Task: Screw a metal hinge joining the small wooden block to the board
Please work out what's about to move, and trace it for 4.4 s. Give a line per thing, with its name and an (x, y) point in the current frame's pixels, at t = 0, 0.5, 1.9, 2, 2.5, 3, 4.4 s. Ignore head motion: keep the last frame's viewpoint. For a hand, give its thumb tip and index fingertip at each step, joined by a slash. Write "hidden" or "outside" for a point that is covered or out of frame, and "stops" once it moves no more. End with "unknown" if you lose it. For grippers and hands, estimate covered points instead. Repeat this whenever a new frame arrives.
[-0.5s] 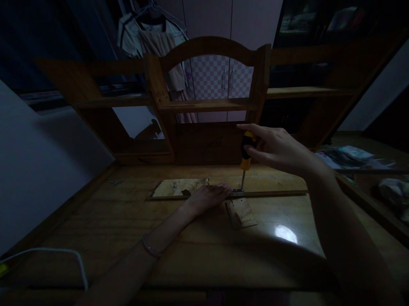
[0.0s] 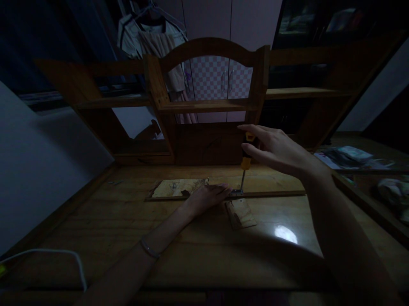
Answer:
left hand: (218, 195)/(231, 192) (220, 195)/(230, 190) (222, 196)/(230, 191) (222, 196)/(230, 191) (222, 197)/(233, 192) (224, 201)/(239, 196) (221, 198)/(233, 192)

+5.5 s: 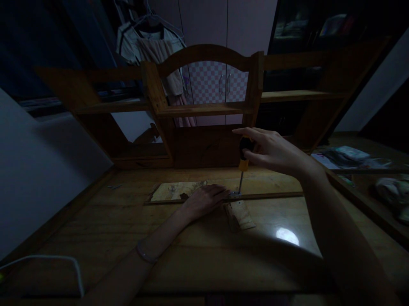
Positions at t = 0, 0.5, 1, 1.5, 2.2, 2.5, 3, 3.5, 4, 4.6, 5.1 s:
yellow and black screwdriver: (244, 163) (244, 164) (247, 160) (246, 160) (246, 158) (245, 161) (246, 159) (263, 149) (280, 129) (293, 230) (253, 211)
left hand: (222, 200)/(231, 193) (221, 199)/(231, 193) (220, 199)/(230, 193) (220, 199)/(231, 193) (222, 199)/(230, 193) (221, 200)/(230, 193) (226, 201)/(241, 194) (228, 203)/(244, 192) (223, 199)/(236, 190) (226, 198)/(233, 189) (229, 197)/(232, 193)
right hand: (245, 152)/(234, 133) (243, 155)/(235, 138) (248, 148)/(241, 135) (246, 149)/(239, 136) (244, 147)/(238, 133) (244, 149)/(237, 135) (245, 148)/(239, 134) (264, 136)/(259, 120) (295, 123)/(308, 117) (285, 236)/(283, 236) (242, 227)/(247, 211)

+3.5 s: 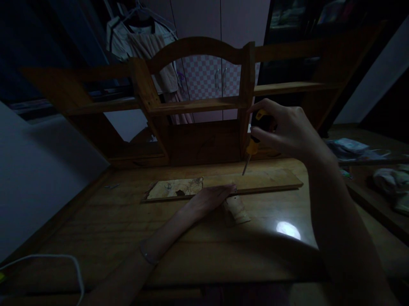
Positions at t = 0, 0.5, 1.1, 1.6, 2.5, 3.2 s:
yellow and black screwdriver: (254, 144) (268, 122) (285, 222) (248, 206) (250, 197) (252, 187)
small wooden block: (237, 210) (237, 210) (237, 210) (232, 210) (234, 218) (235, 207)
left hand: (223, 198)/(238, 188) (219, 195)/(231, 186) (221, 194)/(228, 185) (224, 192)/(226, 188) (224, 196)/(227, 194) (218, 197)/(225, 194)
right hand: (254, 130)/(249, 114) (282, 115)/(296, 109) (277, 228)/(276, 228) (237, 221)/(242, 205) (237, 212)/(244, 204) (237, 196)/(245, 196)

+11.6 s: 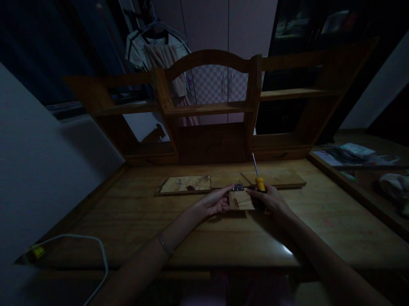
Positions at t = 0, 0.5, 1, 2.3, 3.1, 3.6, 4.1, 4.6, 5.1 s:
yellow and black screwdriver: (261, 186) (267, 183) (254, 132) (232, 154) (231, 154) (230, 156) (230, 157) (232, 156) (230, 160)
left hand: (234, 185)/(238, 195) (237, 199)/(238, 200) stops
right hand: (248, 190)/(254, 192) (255, 183)/(261, 187) (261, 132)/(259, 119) (227, 152)/(228, 132) (226, 152)/(228, 133) (225, 155)/(227, 135) (225, 152)/(225, 137) (229, 145)/(225, 136) (229, 147)/(223, 139)

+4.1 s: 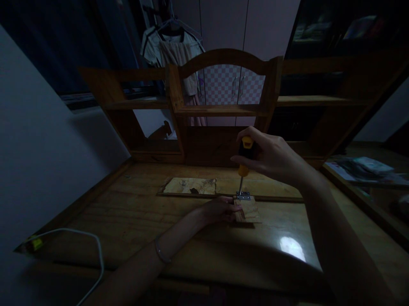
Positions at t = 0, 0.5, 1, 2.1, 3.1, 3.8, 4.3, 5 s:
right hand: (239, 160)/(239, 143) (244, 153)/(239, 141) (243, 154)/(236, 145) (242, 157)/(237, 147) (243, 154)/(240, 144) (242, 152)/(243, 149) (243, 150)/(249, 153) (245, 158)/(239, 147)

